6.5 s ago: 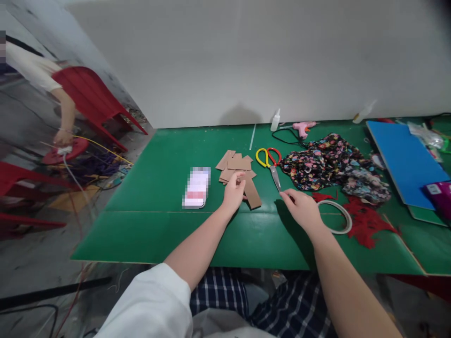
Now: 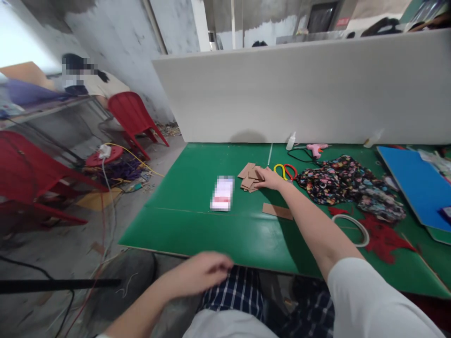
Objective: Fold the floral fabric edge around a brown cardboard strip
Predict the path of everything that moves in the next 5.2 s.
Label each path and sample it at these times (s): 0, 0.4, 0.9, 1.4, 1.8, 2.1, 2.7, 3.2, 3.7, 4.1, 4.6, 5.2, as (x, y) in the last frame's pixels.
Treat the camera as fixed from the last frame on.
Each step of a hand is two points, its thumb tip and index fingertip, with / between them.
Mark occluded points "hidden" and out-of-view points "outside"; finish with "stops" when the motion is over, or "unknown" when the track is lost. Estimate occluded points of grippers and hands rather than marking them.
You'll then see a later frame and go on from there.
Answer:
brown cardboard strip: (278, 211) (278, 211) (278, 211) (278, 211) (278, 211) (274, 209) (282, 207) (283, 206) (285, 206) (285, 205) (297, 204) (297, 204)
black floral fabric: (349, 185) (349, 185) (349, 185) (349, 185) (349, 185) (349, 185) (349, 185) (349, 185) (349, 179) (348, 180) (359, 178) (354, 180)
pile of brown cardboard pieces: (251, 177) (257, 174) (256, 176) (251, 173) (254, 173) (256, 168) stops
right hand: (254, 185)/(254, 171) (267, 178)/(270, 167) (267, 186)/(266, 177) (262, 176)/(257, 171) (274, 187)/(272, 178) (283, 221)/(279, 204) (286, 206)/(284, 196) (293, 199)/(289, 192) (327, 183)/(328, 174) (348, 175)/(342, 183) (336, 175)/(329, 180) (395, 204)/(395, 201)

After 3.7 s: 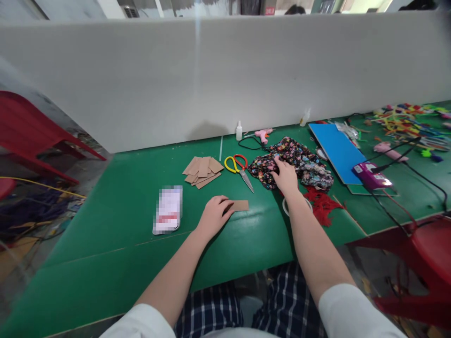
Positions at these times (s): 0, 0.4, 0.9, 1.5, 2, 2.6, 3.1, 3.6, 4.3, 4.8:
black floral fabric: (290, 161) (289, 163) (294, 162) (294, 161) (290, 158) (271, 162) (274, 163) (267, 165) (277, 127) (290, 97)
left hand: (233, 209)/(234, 203) (232, 209)/(234, 203) (267, 189)/(261, 163) (271, 152)/(279, 132) (298, 157)/(295, 150) (262, 139)/(270, 146) (252, 149)/(246, 152) (240, 162)/(244, 157) (207, 90)/(209, 92) (205, 102)/(206, 102)
right hand: (274, 169)/(274, 160) (288, 159)/(285, 167) (275, 162)/(272, 168) (326, 175)/(326, 172) (297, 166)/(293, 165) (279, 168)/(278, 156) (254, 182)/(253, 170) (275, 169)/(276, 165) (359, 93)/(351, 101) unknown

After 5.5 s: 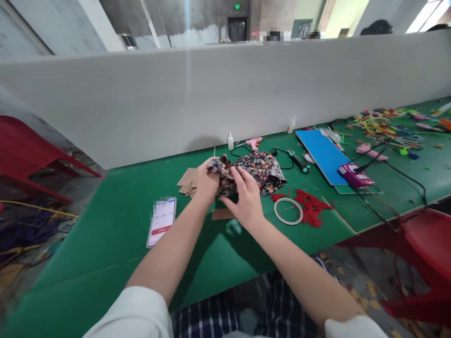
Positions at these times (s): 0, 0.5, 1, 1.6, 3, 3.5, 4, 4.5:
brown cardboard strip: (223, 214) (223, 214) (223, 214) hidden (269, 208) (238, 196) (240, 203) (241, 230)
black floral fabric: (250, 173) (238, 162) (242, 179) (236, 184) (243, 184) (240, 204) (239, 200) (239, 196)
left hand: (226, 162)/(224, 163) (204, 129)/(205, 138) (208, 174)/(205, 177) (195, 191)/(192, 188) (214, 207)/(212, 189) (203, 208)/(206, 206) (189, 208)/(192, 202) (235, 234)/(232, 209)
right hand: (223, 194)/(229, 167) (291, 147)/(284, 143) (275, 141)/(270, 139) (230, 220)/(228, 216) (280, 205)/(283, 206) (251, 194)/(248, 198) (248, 202)/(247, 204) (251, 233)/(245, 228)

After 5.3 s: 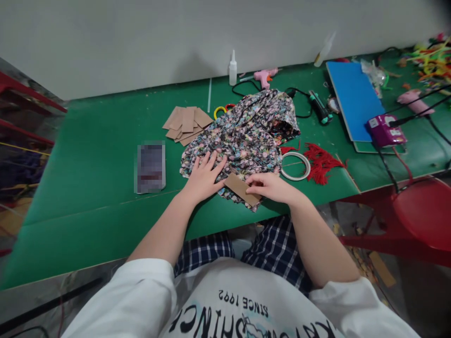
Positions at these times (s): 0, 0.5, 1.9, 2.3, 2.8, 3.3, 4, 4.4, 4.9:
brown cardboard strip: (242, 190) (244, 196) (246, 198) (254, 175) (246, 193) (246, 196) stops
left hand: (227, 179)/(227, 157) (230, 179)/(226, 157) (244, 216)/(245, 193) (258, 228)/(259, 206) (261, 242)/(263, 212) (260, 245)/(262, 214) unknown
right hand: (246, 191)/(245, 190) (248, 197)/(243, 190) (249, 195)/(243, 189) (261, 178)/(259, 176) (252, 191)/(253, 195) (250, 196)/(252, 195) (251, 198)/(252, 196) (253, 198)/(257, 199) (253, 198)/(257, 199)

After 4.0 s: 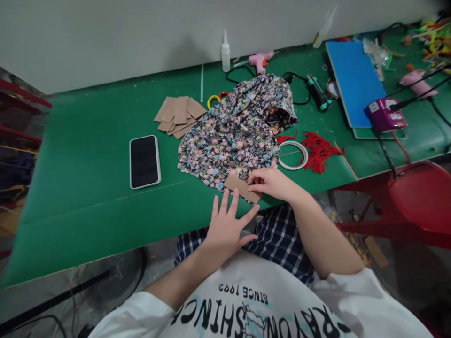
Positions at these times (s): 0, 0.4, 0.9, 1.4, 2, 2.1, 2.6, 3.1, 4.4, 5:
right hand: (248, 189)/(249, 187) (249, 189)/(254, 189) (250, 189)/(254, 190) (249, 189)/(255, 190) (252, 185)/(252, 187) (253, 183)/(252, 186) (256, 178)/(255, 178) (261, 178)/(261, 176) (247, 179)/(252, 177) (261, 143)/(263, 146)

